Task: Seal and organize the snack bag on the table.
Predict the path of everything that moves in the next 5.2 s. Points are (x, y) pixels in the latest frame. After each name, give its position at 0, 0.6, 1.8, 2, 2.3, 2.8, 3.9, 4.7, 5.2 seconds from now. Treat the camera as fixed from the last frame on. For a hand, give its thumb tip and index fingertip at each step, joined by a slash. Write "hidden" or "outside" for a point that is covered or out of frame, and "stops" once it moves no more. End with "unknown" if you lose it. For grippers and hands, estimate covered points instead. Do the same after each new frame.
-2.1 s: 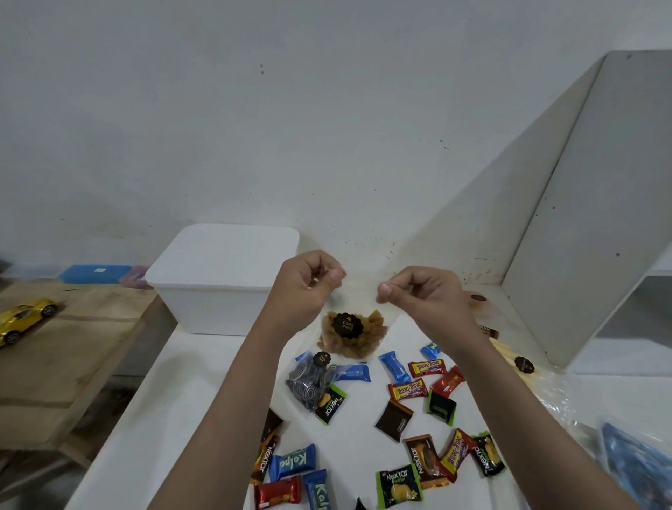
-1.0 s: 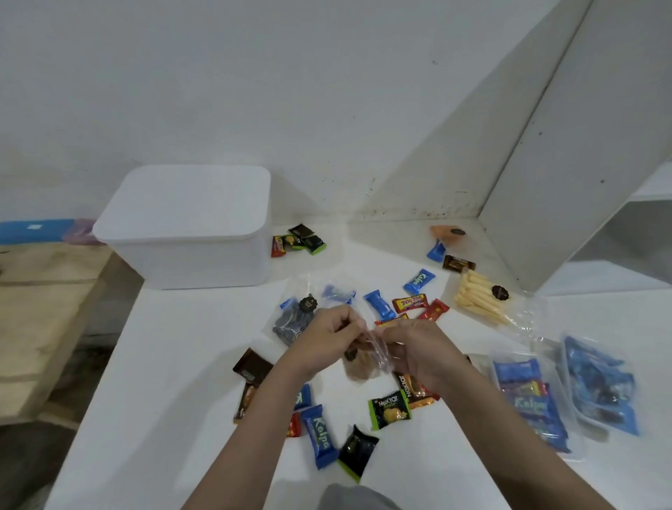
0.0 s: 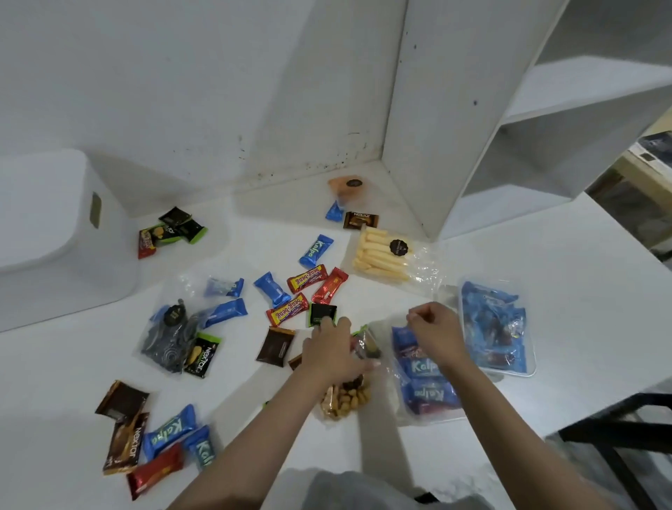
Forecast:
clear bag of yellow snack sticks: (393, 258) (382, 250) (228, 336) (168, 369) (76, 408) (23, 404) outside outside outside
left hand: (379, 361)/(349, 325) (395, 277)/(390, 239) (230, 244)/(233, 249) (157, 269)/(158, 279) (52, 306)/(52, 323) outside outside outside outside
right hand: (413, 317)/(407, 315) (431, 248)/(453, 247) (273, 249)/(252, 246) (216, 269)/(186, 270) (126, 305)/(88, 310) (31, 310)/(36, 318) (14, 324)/(36, 329) (6, 344)/outside (3, 337)/outside

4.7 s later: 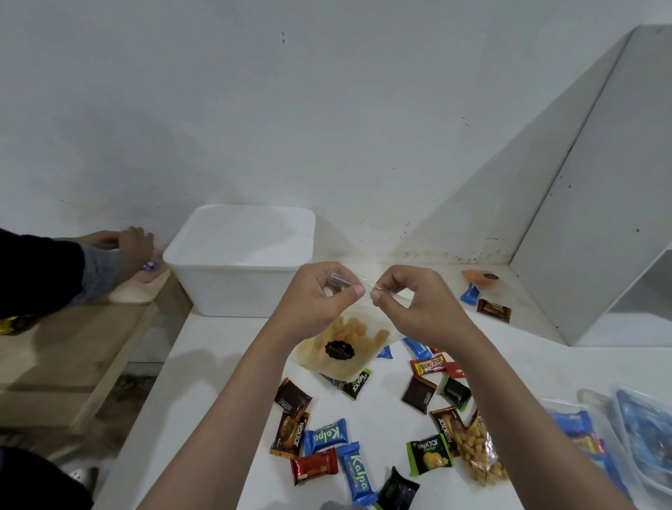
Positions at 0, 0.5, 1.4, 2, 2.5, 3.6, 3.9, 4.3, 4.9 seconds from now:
clear bag of yellow snack sticks: (341, 344) (344, 344) (368, 355) (361, 352) (363, 352) (369, 358) (367, 354) (366, 340) (348, 361)
left hand: (364, 287)/(364, 291) (360, 285)/(363, 288) (371, 301)/(359, 296) (369, 301)/(366, 305) (369, 300)/(366, 305) (370, 297)/(365, 302) (364, 296)/(361, 299) (332, 292)/(326, 294) (357, 293)/(343, 280)
right hand: (371, 291)/(373, 298) (368, 287)/(369, 293) (386, 294)/(383, 300) (377, 299)/(374, 301) (373, 296)/(373, 297) (373, 298)/(372, 302) (376, 293)/(383, 304) (400, 284)/(398, 289) (377, 321)/(386, 332)

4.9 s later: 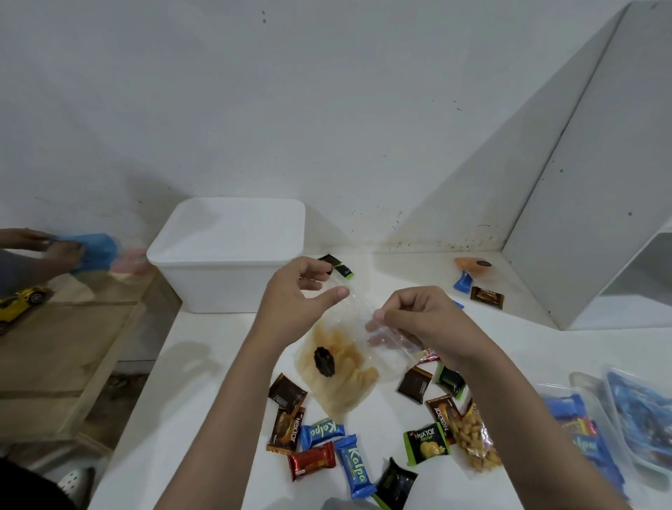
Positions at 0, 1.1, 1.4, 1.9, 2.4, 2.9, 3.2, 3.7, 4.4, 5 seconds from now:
clear bag of yellow snack sticks: (341, 358) (447, 341) (498, 321) (517, 333) (518, 340) stops
clear bag of orange snacks: (475, 267) (475, 267) (475, 267) (475, 267) (475, 267) (501, 267) (486, 281) (448, 327) (357, 336) (361, 316)
left hand: (349, 289)/(334, 276) (459, 376)/(408, 295) (499, 367)/(470, 300) (524, 361)/(495, 310) (475, 279)/(473, 277) (491, 268)/(493, 264) (496, 256)/(496, 246) (453, 277)/(461, 279) (357, 277)/(360, 287) (366, 263)/(366, 267)
right hand: (369, 317)/(379, 329) (482, 300)/(484, 311) (547, 300)/(542, 308) (548, 322)/(554, 318) (501, 278)/(499, 284) (520, 260)/(518, 258) (516, 258)/(510, 257) (466, 281)/(476, 283) (373, 286)/(377, 290) (377, 264)/(378, 269)

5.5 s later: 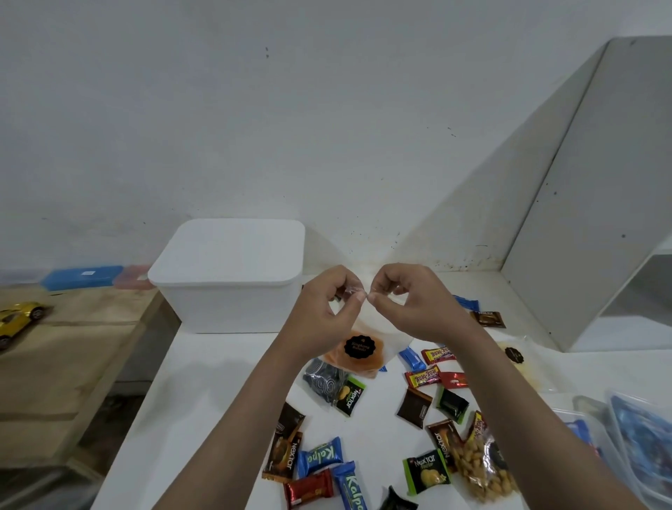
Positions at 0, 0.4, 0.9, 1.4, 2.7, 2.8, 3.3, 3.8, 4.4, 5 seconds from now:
clear bag of orange snacks: (359, 346) (347, 338) (348, 350) (345, 346) (356, 347) (354, 345) (352, 346) (346, 346) (360, 358) (359, 350)
left hand: (361, 293)/(361, 298) (339, 286)/(339, 292) (355, 296)/(354, 300) (349, 291)/(348, 297) (352, 297)/(353, 303) (352, 296)/(352, 302) (359, 295)/(356, 301) (324, 304)/(319, 305) (344, 298)/(339, 318) (353, 321)/(357, 321)
right hand: (368, 293)/(371, 299) (363, 291)/(365, 294) (358, 296)/(359, 301) (350, 291)/(353, 294) (360, 295)/(358, 297) (362, 293)/(363, 295) (361, 297)/(363, 301) (378, 307)/(378, 304) (361, 320)/(362, 335) (348, 335)/(348, 345)

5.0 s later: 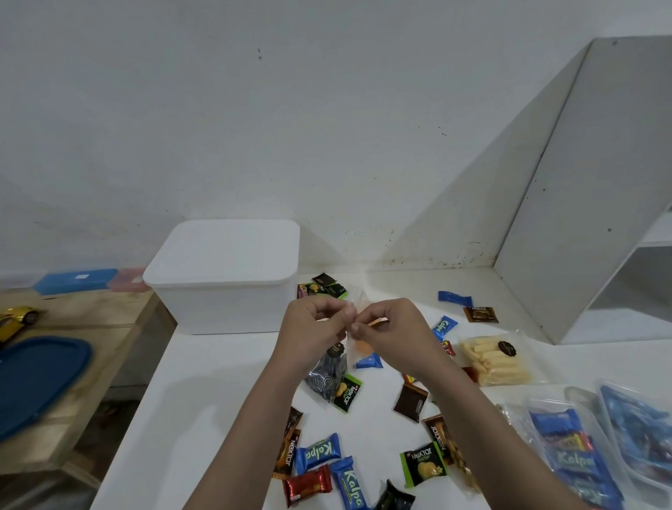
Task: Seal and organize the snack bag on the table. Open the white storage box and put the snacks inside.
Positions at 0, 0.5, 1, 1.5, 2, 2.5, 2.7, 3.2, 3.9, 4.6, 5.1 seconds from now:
clear bag of orange snacks: (360, 339) (354, 328) (354, 364) (375, 351) (425, 345) (428, 329) (430, 319) stops
white box lid: (226, 252) (226, 252) (226, 252) (226, 252) (226, 252) (226, 252) (226, 252) (226, 252) (226, 252) (231, 235) (186, 361)
left hand: (354, 309)/(359, 309) (334, 308)/(346, 311) (354, 324)/(344, 309) (370, 334)/(360, 344) (417, 337)/(407, 333) (424, 325)/(411, 325) (433, 320)/(417, 323) (370, 313)/(361, 303) (157, 258)/(140, 265) (161, 248)/(154, 252) (88, 369)/(88, 377)
right hand: (350, 323)/(350, 333) (354, 318)/(350, 331) (375, 315)/(372, 327) (397, 333)/(398, 331) (442, 339)/(447, 337) (444, 323)/(444, 326) (440, 314)/(440, 315) (392, 312)/(399, 311) (282, 248)/(308, 252) (282, 239)/(291, 249) (253, 376)/(259, 379)

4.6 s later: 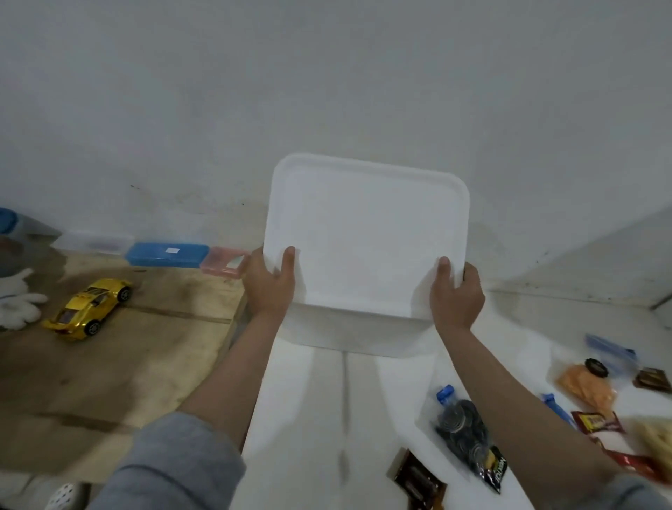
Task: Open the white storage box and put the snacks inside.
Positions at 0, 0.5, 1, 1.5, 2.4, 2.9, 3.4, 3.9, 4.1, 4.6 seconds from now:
clear bag of yellow snack sticks: (656, 440) (656, 440) (656, 440) (656, 440) (656, 440) (668, 437) (651, 413) (470, 307) (426, 268) (394, 280)
white box lid: (365, 236) (312, 395) (315, 471) (328, 482) (344, 469) stops
clear bag of dark snacks: (464, 428) (464, 428) (464, 428) (464, 428) (473, 407) (459, 406) (482, 398) (388, 289) (372, 249) (369, 270)
left hand: (291, 248)/(277, 249) (213, 403)/(210, 408) (229, 492)/(214, 492) (262, 492)/(233, 488) (519, 439)/(458, 394) (489, 445)/(455, 409) (509, 416)/(479, 390) (412, 293)/(384, 285) (394, 242)/(366, 235) (388, 260)/(370, 258)
right hand: (447, 258)/(448, 269) (402, 438)/(405, 439) outside/(416, 488) outside/(439, 481) outside outside outside (515, 305)/(499, 307) (462, 255)/(454, 261) (400, 247)/(398, 258)

